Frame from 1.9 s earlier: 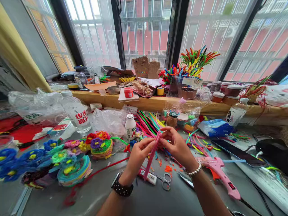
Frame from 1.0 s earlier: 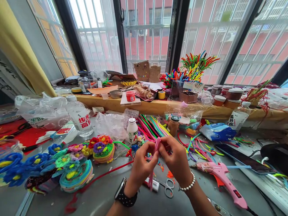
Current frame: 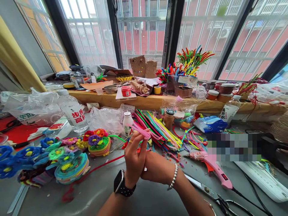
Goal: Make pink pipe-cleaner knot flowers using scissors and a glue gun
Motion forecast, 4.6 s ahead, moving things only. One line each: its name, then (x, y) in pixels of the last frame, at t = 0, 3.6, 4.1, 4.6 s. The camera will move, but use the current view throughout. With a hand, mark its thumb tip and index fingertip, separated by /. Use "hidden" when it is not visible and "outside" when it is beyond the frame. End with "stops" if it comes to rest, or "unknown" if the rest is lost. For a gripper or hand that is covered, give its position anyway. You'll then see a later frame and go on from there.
large black-handled scissors: (213, 196) hidden hidden (176, 171)
bunch of pink pipe cleaners: (141, 131) (157, 149) (155, 155) (160, 148)
left hand: (145, 140)/(147, 135) (160, 146)/(160, 156) (154, 143)/(156, 159) (162, 151)/(164, 159)

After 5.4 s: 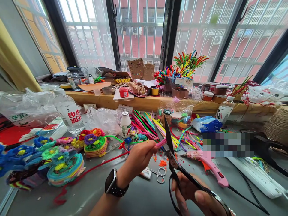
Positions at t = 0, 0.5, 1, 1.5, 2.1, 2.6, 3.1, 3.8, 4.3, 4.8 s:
large black-handled scissors: (175, 164) (174, 164) (174, 164) (186, 164) (217, 191) (222, 192) stops
bunch of pink pipe cleaners: (158, 145) (158, 145) (158, 145) (152, 138) (146, 131) (148, 142) (162, 154) (169, 149) stops
pink pipe cleaner piece: hidden hidden hidden hidden hidden hidden (146, 149) (144, 166) (146, 162) (146, 162)
left hand: (156, 148)/(154, 157) (155, 147)/(153, 156) (154, 146)/(153, 155) (151, 140)/(154, 147) (146, 135)/(147, 135) (151, 138)/(151, 144) (154, 144)/(156, 145) (163, 160)/(159, 166) (155, 141)/(154, 148) (161, 150)/(160, 153)
right hand: (198, 196)/(174, 191) (209, 197)/(175, 195) (201, 195)/(177, 197) (183, 182)/(189, 189) outside/(230, 209) (203, 186)/(197, 177) (160, 153)/(160, 159) (168, 148)/(166, 153) (176, 144)/(174, 145) (182, 142)/(179, 142)

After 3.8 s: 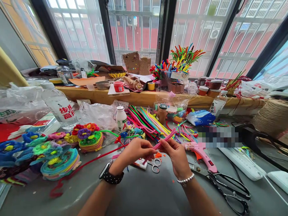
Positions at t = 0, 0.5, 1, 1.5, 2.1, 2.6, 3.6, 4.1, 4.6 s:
bunch of pink pipe cleaners: (163, 141) (164, 141) (164, 141) (161, 137) (160, 143) (157, 142) (155, 141) (154, 139) (154, 139)
left hand: (157, 151)/(154, 157) (149, 135)/(149, 141) (155, 143)/(154, 146) (152, 138)/(152, 138) (155, 140)/(153, 133) (155, 141)/(155, 136) (151, 136)/(149, 138) (149, 134)/(148, 136) (149, 134)/(149, 135)
right hand: (162, 141)/(160, 145) (169, 137)/(168, 137) (176, 134)/(173, 135) (178, 133)/(176, 133) (165, 139)/(165, 141) (160, 144)/(157, 144) (160, 146)/(157, 140) (163, 144)/(158, 138) (162, 145)/(158, 142)

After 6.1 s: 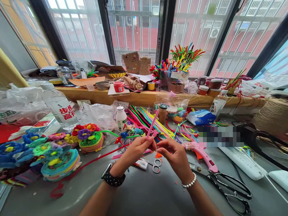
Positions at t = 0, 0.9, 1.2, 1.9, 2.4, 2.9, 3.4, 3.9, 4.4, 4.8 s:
bunch of pink pipe cleaners: (153, 136) (158, 137) (160, 142) (157, 140) (156, 137) (155, 139) stops
left hand: (154, 138)/(156, 150) (152, 136)/(150, 138) (153, 137)/(152, 136) (155, 139)/(158, 135) (150, 135)/(150, 136) (151, 135)/(150, 136) (150, 134)/(149, 136) (151, 135)/(152, 135) (153, 136)/(153, 128) (156, 141)/(157, 145)
right hand: (157, 148)/(157, 148) (181, 133)/(171, 136) (173, 136)/(172, 135) (164, 143)/(158, 142) (161, 146)/(161, 134) (163, 145)/(161, 141) (163, 145)/(161, 143) (162, 143)/(160, 145) (161, 144)/(158, 146) (157, 147)/(156, 145)

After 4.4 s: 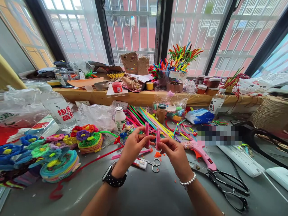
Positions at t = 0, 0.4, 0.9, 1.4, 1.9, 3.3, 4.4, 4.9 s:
bunch of pink pipe cleaners: (153, 139) (154, 140) (156, 140) (157, 144) (159, 146) (156, 146) (160, 140) (160, 140)
left hand: (152, 136)/(151, 128) (155, 141)/(156, 145) (156, 142)/(157, 149) (158, 145)/(159, 150) (161, 150)/(160, 153) (157, 145)/(159, 146) (159, 145)/(161, 146) (159, 145)/(157, 147)
right hand: (159, 143)/(157, 145) (155, 147)/(155, 145) (159, 144)/(155, 144) (159, 142)/(160, 146) (162, 141)/(160, 144) (163, 141)/(161, 142) (163, 141)/(161, 139) (165, 140)/(163, 141)

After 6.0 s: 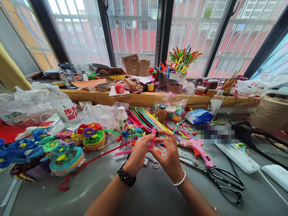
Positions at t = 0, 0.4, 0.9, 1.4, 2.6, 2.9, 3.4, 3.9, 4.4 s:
bunch of pink pipe cleaners: (153, 137) (159, 137) (162, 140) (160, 138) (163, 138) (163, 139) (160, 138) (174, 133) (174, 134)
pink pipe cleaner piece: (125, 152) (125, 152) (125, 152) (125, 152) (136, 148) (131, 152) (147, 142) (144, 142) (150, 137)
left hand: (155, 136)/(157, 137) (158, 134)/(164, 132) (166, 144)/(170, 150) (163, 142)/(167, 146) (136, 140)/(140, 137) (138, 141)/(139, 137) (157, 144)/(156, 144) (152, 138)/(150, 144) (152, 136)/(152, 132)
right hand: (152, 148)/(154, 142) (158, 142)/(158, 141) (167, 138)/(166, 133) (162, 142)/(158, 137) (165, 138)/(160, 136) (164, 139)/(159, 139) (163, 137)/(160, 138) (175, 132)/(175, 132) (175, 131)/(176, 133)

